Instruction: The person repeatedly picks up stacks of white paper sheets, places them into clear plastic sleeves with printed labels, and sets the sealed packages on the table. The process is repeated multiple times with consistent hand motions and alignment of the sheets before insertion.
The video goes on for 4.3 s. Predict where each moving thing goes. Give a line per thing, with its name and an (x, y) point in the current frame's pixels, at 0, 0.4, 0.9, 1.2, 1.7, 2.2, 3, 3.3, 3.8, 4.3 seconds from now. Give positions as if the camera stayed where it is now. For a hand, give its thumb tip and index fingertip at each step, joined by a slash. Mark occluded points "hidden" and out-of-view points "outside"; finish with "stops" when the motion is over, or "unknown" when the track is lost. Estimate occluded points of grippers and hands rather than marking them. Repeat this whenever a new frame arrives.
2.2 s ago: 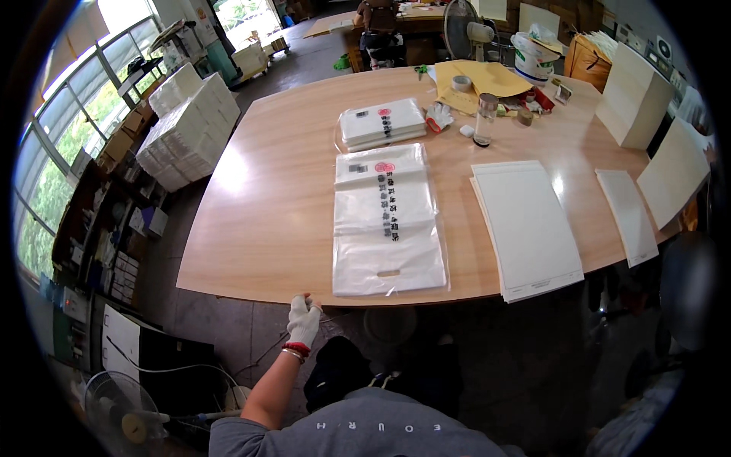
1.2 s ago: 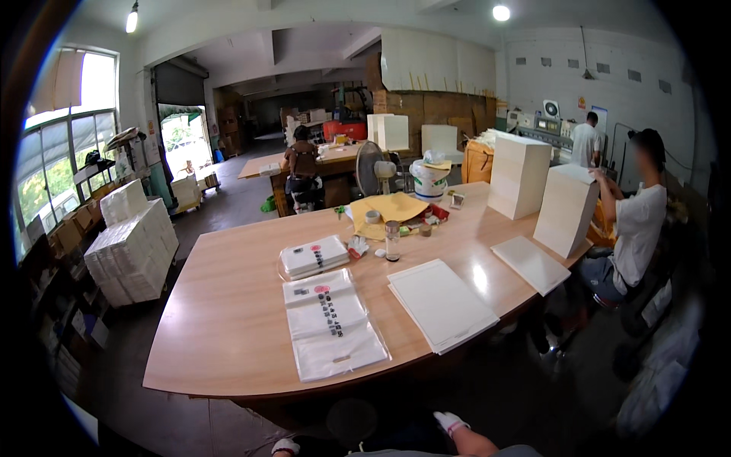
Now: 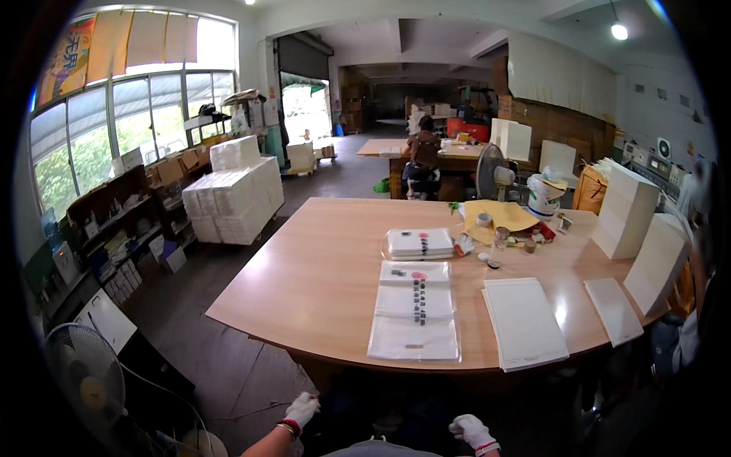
clear printed plastic bag: (416, 308) (416, 308) (416, 308) (416, 308) (416, 308) (419, 313) (419, 310) (419, 307) (423, 301) (435, 291)
left hand: (320, 401)/(317, 401) (312, 446)/(312, 447) (304, 439)/(303, 441) (304, 430)/(302, 432) (361, 345)/(357, 347) (372, 344)/(366, 350) (417, 351)/(415, 352) (404, 310)/(407, 316) (429, 309)/(432, 294) (416, 337)/(421, 313)
right hand: (462, 422)/(458, 422) (464, 455)/(466, 456) (457, 456)/outside outside (483, 347)/(486, 345) (455, 331)/(460, 331) (439, 369)/(433, 372) (438, 348)/(443, 348) (413, 325)/(413, 323) (506, 370)/(516, 351)

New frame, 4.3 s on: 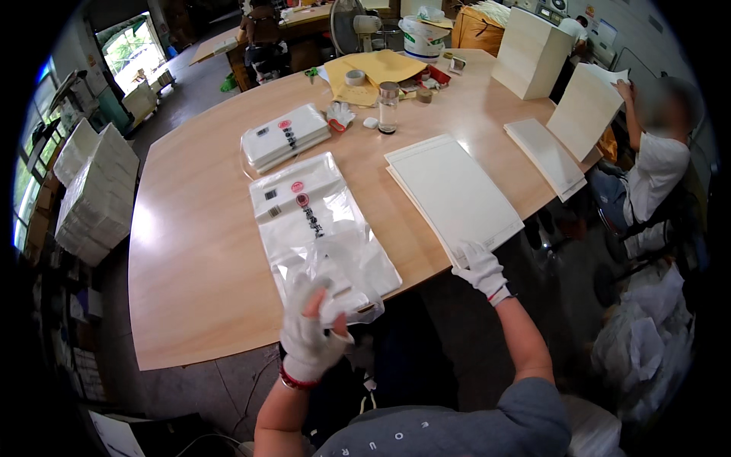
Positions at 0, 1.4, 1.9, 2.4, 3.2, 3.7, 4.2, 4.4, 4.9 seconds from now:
clear printed plastic bag: (326, 242) (304, 244) (319, 257) (326, 265) (347, 354) (300, 345) (216, 307) stops
stack of white paper sheets: (455, 197) (407, 287) (364, 318) (358, 328) (346, 343) (298, 329) (213, 296) stops
left hand: (336, 312)/(324, 287) (314, 266)/(300, 246) (383, 327)/(382, 307) (306, 325)/(297, 308) (327, 422)/(320, 419) (287, 429)/(275, 427) (214, 381)/(213, 380) (260, 394)/(261, 392) (343, 285)/(338, 284)
right hand: (457, 268)/(461, 243) (434, 342)/(432, 331) (396, 300)/(415, 269) (396, 293)/(391, 262) (437, 403)/(428, 394) (372, 364)/(358, 353) (279, 359)/(279, 359) (311, 363)/(313, 366) (376, 341)/(373, 341)

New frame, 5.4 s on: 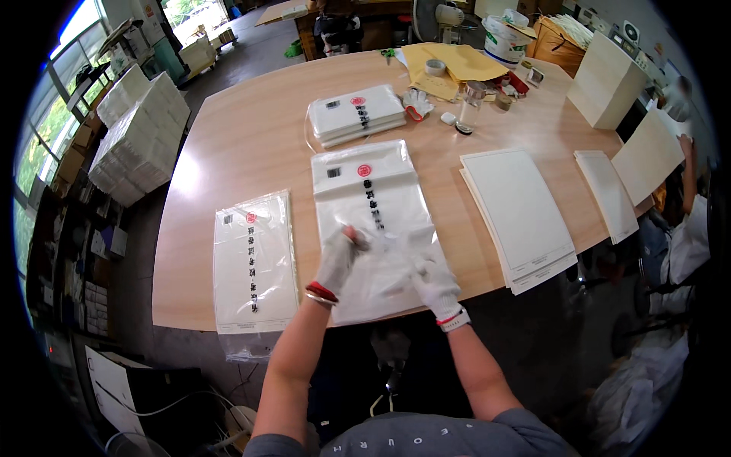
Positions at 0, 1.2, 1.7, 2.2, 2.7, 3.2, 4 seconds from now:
clear printed plastic bag: (375, 224) (378, 239) (378, 239) (378, 239) (371, 242) (362, 247) (373, 231)
stack of white paper sheets: (519, 217) (524, 215) (492, 308) (497, 297) (485, 306) (452, 319) (401, 305)
left hand: (361, 235)/(364, 239) (445, 347)/(455, 331) (452, 342)/(456, 316) (448, 344)/(436, 313) (407, 270)/(413, 259) (382, 236)/(386, 225) (355, 283)/(355, 266)
right hand: (412, 277)/(421, 272) (516, 259)/(524, 248) (525, 323)/(518, 319) (482, 334)/(483, 318) (492, 358)/(494, 350) (486, 362)/(488, 346) (434, 257)/(442, 236)

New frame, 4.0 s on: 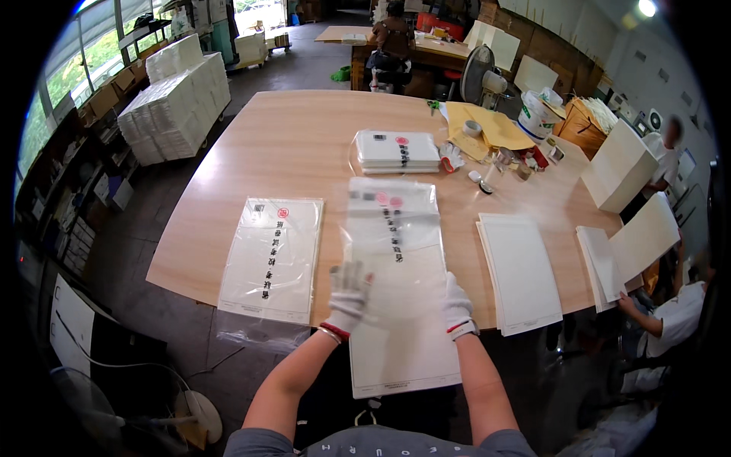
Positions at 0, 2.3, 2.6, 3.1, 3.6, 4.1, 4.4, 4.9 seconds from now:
clear printed plastic bag: (395, 254) (272, 267) stops
stack of white paper sheets: (402, 326) (275, 256) stops
stack of white paper sheets: (520, 271) (520, 271) (520, 271) (520, 271) (520, 271) (520, 271) (524, 272) (501, 326)
left hand: (368, 295)/(373, 279) (266, 365)/(268, 365) (393, 324)/(392, 317) (405, 297)/(397, 297) (417, 247)/(417, 241) (408, 282)/(412, 250) (415, 318)/(428, 294) (462, 346)/(465, 345)
right hand: (440, 290)/(451, 274) (339, 359)/(336, 360) (402, 367)/(397, 366) (410, 304)/(404, 304) (404, 282)/(408, 273) (451, 336)/(454, 326) (502, 334)/(514, 311) (479, 375)/(483, 369)

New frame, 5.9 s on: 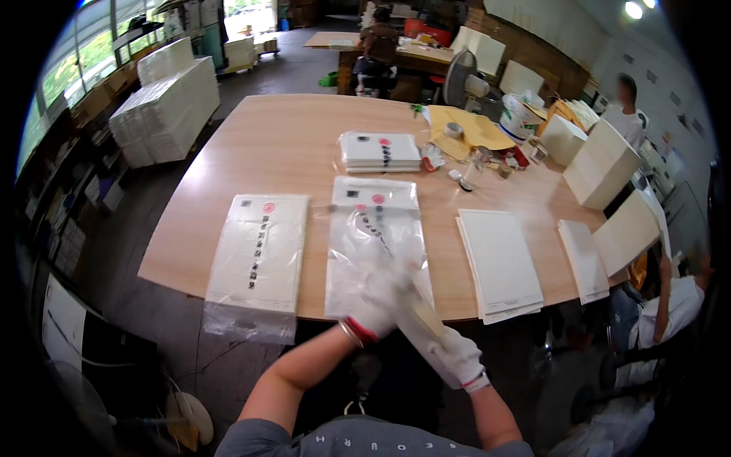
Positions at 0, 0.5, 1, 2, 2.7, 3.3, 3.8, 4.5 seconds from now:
clear printed plastic bag: (377, 251) (378, 255) (377, 300) (366, 335) (261, 261) (255, 262) stops
stack of white paper sheets: (423, 326) (382, 323) (375, 347) (365, 327) (263, 249) (257, 252) stops
left hand: (410, 293)/(410, 275) (358, 299)/(364, 288) (322, 347)/(321, 338) (324, 413)/(322, 406) (210, 331)/(211, 330) (387, 295)/(381, 293) (361, 232)/(365, 237) (389, 263)/(392, 236)
right hand: (435, 345)/(437, 330) (418, 297)/(432, 283) (419, 352)/(431, 323) (400, 385)/(387, 374) (299, 340)/(296, 341) (392, 354)/(387, 351) (403, 295)/(406, 294) (404, 318)/(402, 311)

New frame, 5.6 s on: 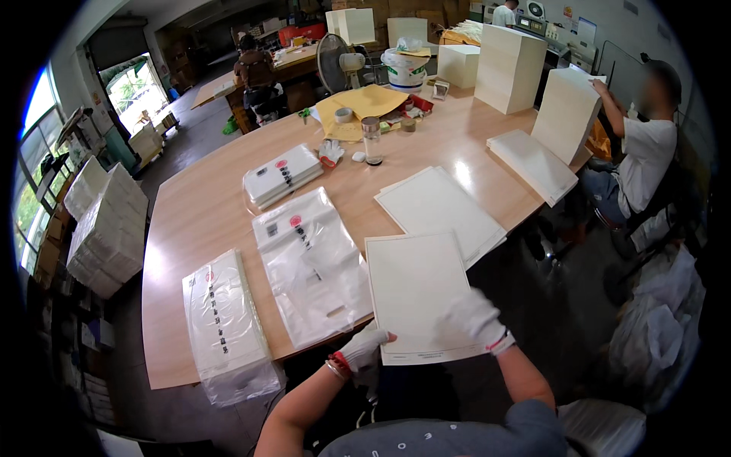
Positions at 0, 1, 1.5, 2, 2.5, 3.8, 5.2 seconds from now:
clear printed plastic bag: (312, 268) (310, 273) (318, 269) (331, 312) (346, 360) (227, 323) (227, 323)
stack of white paper sheets: (421, 297) (398, 330) (357, 324) (354, 356) (343, 353) (225, 313) (225, 313)
clear printed plastic bag: hidden hidden hidden (291, 266) (291, 266) (291, 266) (305, 253)
left hand: (395, 336)/(400, 321) (373, 308)/(371, 287) (307, 317)/(300, 306) (312, 382)/(303, 373) (330, 441)/(327, 435) (282, 403)/(283, 403) (314, 256)/(312, 242)
right hand: (449, 317)/(446, 309) (392, 333)/(394, 316) (378, 286)/(382, 263) (396, 350)/(394, 321) (431, 409)/(421, 402) (326, 369)/(325, 370) (315, 291)/(314, 281)

